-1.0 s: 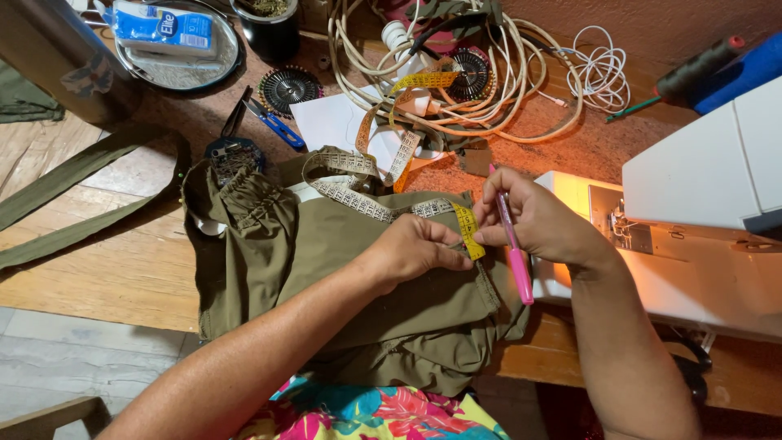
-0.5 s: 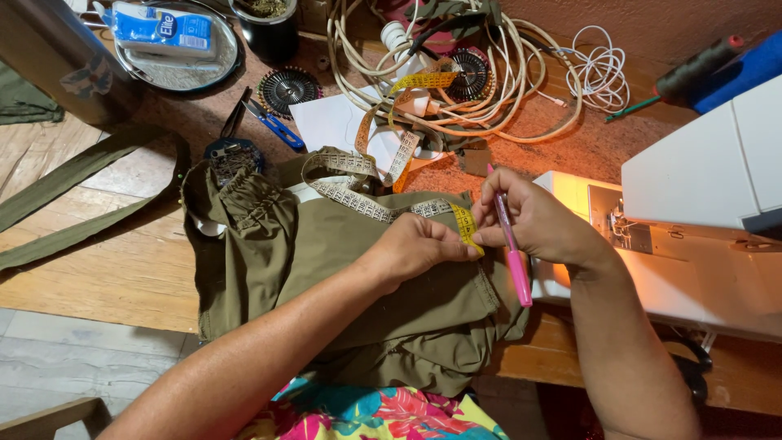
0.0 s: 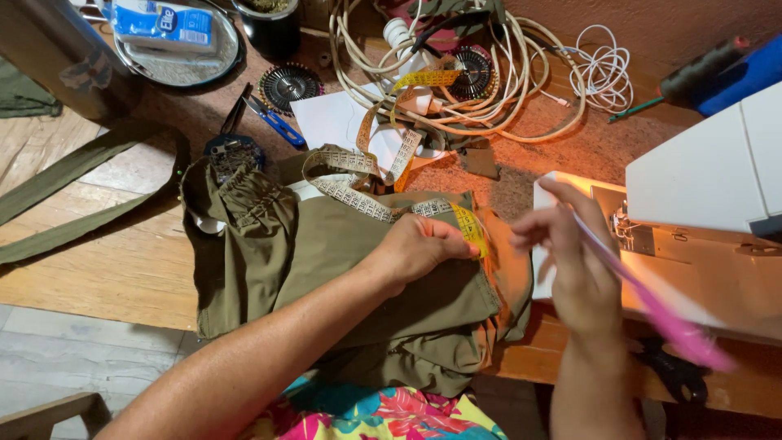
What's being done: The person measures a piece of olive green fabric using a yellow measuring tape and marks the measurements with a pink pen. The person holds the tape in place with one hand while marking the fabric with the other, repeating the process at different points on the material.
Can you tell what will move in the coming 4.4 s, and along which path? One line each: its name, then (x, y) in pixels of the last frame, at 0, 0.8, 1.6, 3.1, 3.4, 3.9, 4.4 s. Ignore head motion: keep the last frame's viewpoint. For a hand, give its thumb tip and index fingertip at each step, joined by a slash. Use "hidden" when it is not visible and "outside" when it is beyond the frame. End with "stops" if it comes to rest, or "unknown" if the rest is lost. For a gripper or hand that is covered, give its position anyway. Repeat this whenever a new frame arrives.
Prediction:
pink pen: (648, 297) (585, 320) (563, 322) (563, 314) (566, 312) (566, 312) (590, 341)
right hand: (562, 214)/(540, 191) (493, 276)/(501, 272) (483, 278)/(488, 272) (480, 274)/(486, 270) (483, 275)/(487, 270) (481, 275)/(487, 271) (503, 280)/(516, 273)

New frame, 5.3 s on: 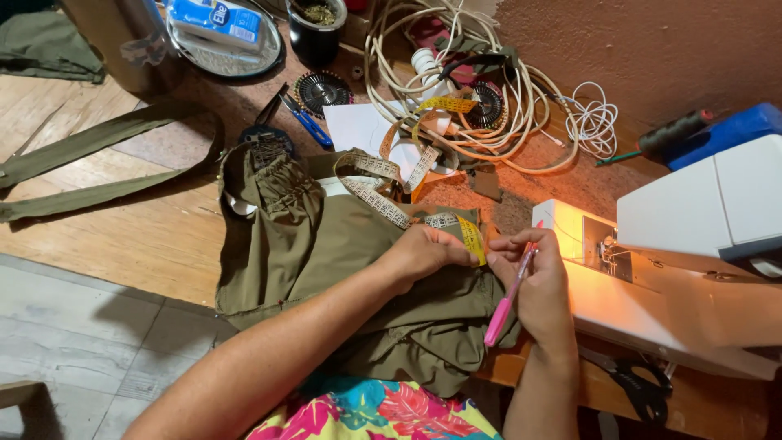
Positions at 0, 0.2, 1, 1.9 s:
pink pen: (514, 285) (505, 289) (569, 282) (560, 287)
yellow and white measuring tape: (384, 205) (383, 205) (401, 199) (407, 201)
left hand: (475, 257)/(472, 257) (477, 257)/(473, 256) (465, 220)/(463, 252) (470, 227)/(461, 256)
right hand: (489, 257)/(513, 240) (483, 259)/(502, 241) (545, 246)/(573, 237) (539, 247)/(568, 238)

